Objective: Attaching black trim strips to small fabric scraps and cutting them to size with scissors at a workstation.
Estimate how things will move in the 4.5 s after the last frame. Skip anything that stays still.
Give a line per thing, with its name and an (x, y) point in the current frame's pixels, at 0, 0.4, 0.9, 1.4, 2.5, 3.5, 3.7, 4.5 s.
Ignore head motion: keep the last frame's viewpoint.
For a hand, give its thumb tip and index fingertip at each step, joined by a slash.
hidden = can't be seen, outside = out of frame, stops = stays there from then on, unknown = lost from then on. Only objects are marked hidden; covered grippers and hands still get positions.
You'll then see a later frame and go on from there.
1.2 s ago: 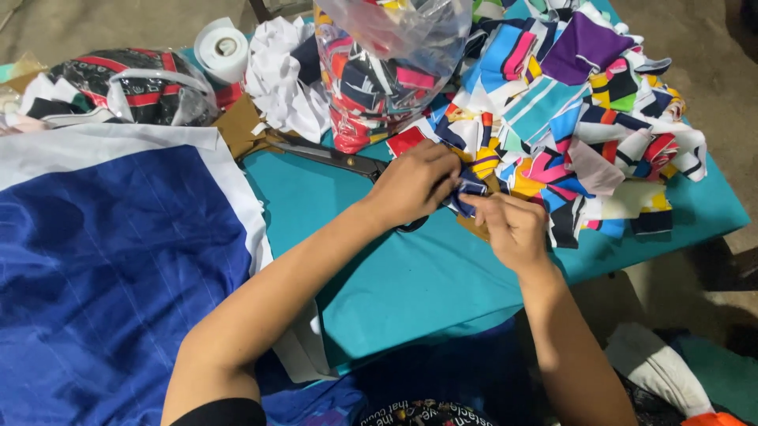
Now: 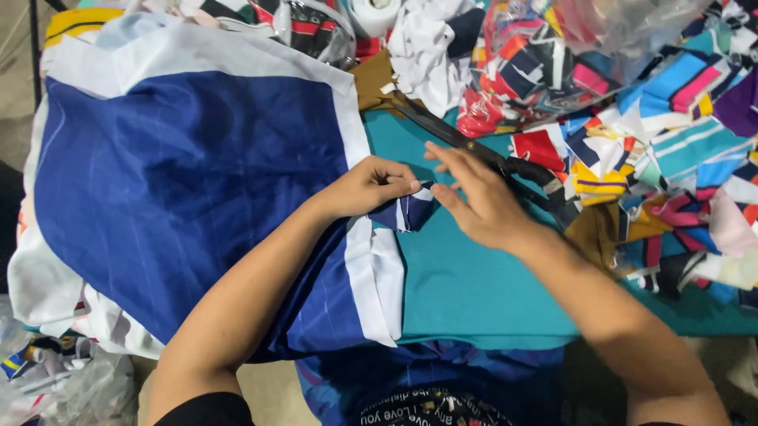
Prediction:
navy and white fabric scrap: (409, 209) (414, 205) (430, 194) (433, 193) (435, 199) (440, 171) (450, 180) (420, 195)
left hand: (415, 186)/(421, 196) (413, 183)/(422, 170) (398, 166)/(404, 165) (394, 172)/(401, 163) (397, 174)/(406, 170) (410, 178)/(425, 160) (407, 176)/(417, 159) (416, 176)/(406, 174)
right hand: (435, 189)/(425, 157) (426, 185)/(427, 176) (464, 153)/(456, 166) (476, 143)/(480, 134) (518, 143)/(580, 94) (452, 167)/(455, 164) (461, 158)/(465, 159) (413, 210)/(422, 177)

